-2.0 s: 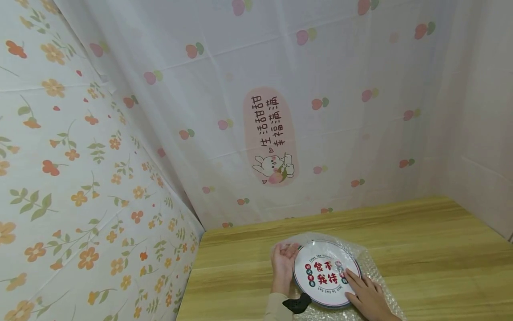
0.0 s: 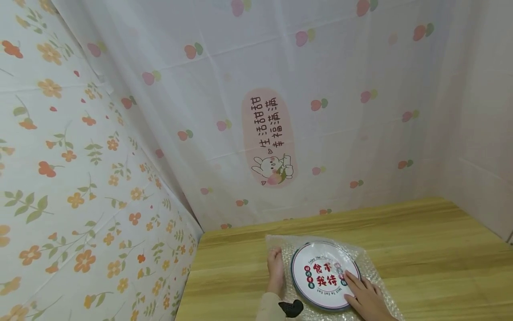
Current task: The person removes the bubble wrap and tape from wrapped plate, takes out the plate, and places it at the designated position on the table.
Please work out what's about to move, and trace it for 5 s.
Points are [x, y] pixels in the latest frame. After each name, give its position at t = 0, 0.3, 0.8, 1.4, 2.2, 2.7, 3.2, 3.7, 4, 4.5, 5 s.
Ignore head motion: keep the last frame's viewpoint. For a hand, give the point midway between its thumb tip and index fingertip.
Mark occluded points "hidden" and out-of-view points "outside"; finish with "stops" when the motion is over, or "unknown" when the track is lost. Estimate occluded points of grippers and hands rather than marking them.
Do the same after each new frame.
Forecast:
left hand: [283, 252] [284, 255] [285, 255] [285, 256] [289, 255] [292, 257] [298, 256] [303, 259] [305, 261] [311, 266] [315, 270]

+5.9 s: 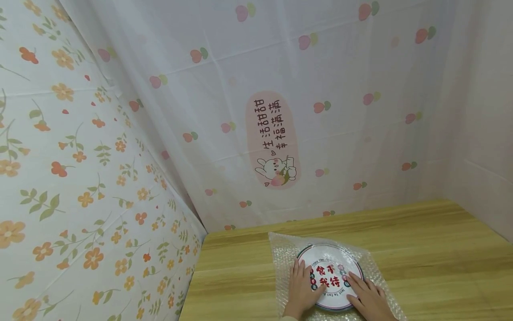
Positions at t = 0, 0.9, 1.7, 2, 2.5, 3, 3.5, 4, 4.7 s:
right hand: [350, 289] [350, 289] [349, 288] [349, 286] [347, 283] [345, 284] [342, 284] [341, 283] [340, 280]

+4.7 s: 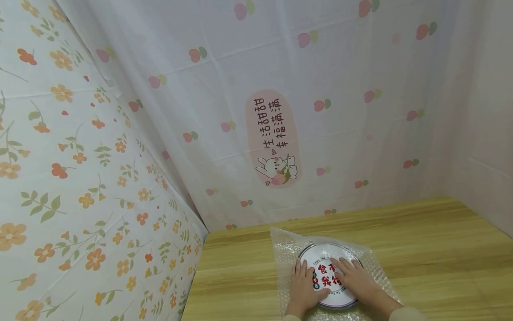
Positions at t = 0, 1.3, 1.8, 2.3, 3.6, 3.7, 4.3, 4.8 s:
right hand: [342, 278] [338, 278] [339, 274] [337, 273] [335, 270] [335, 271] stops

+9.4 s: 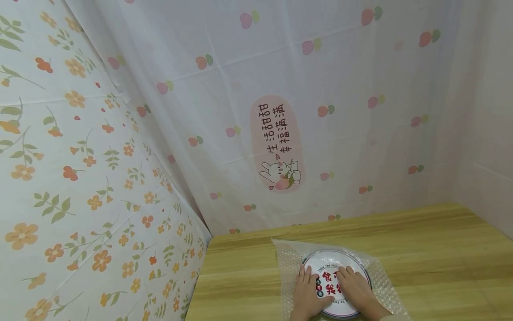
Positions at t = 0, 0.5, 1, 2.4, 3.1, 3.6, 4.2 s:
right hand: [344, 282] [344, 282] [344, 282] [343, 274] [345, 273] [347, 270] [348, 261]

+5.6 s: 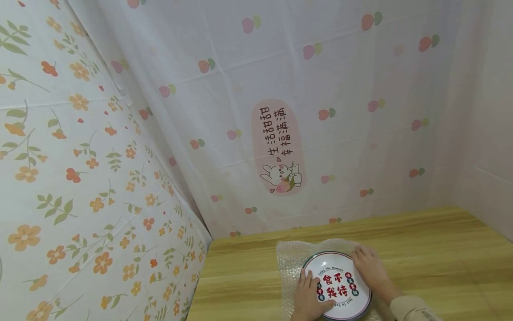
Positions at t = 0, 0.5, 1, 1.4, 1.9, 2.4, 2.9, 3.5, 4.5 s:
clear bubble wrap sheet: [337, 284] [335, 274] stops
right hand: [361, 259] [365, 258] [368, 262] [368, 265] [364, 267] [361, 270] [361, 273] stops

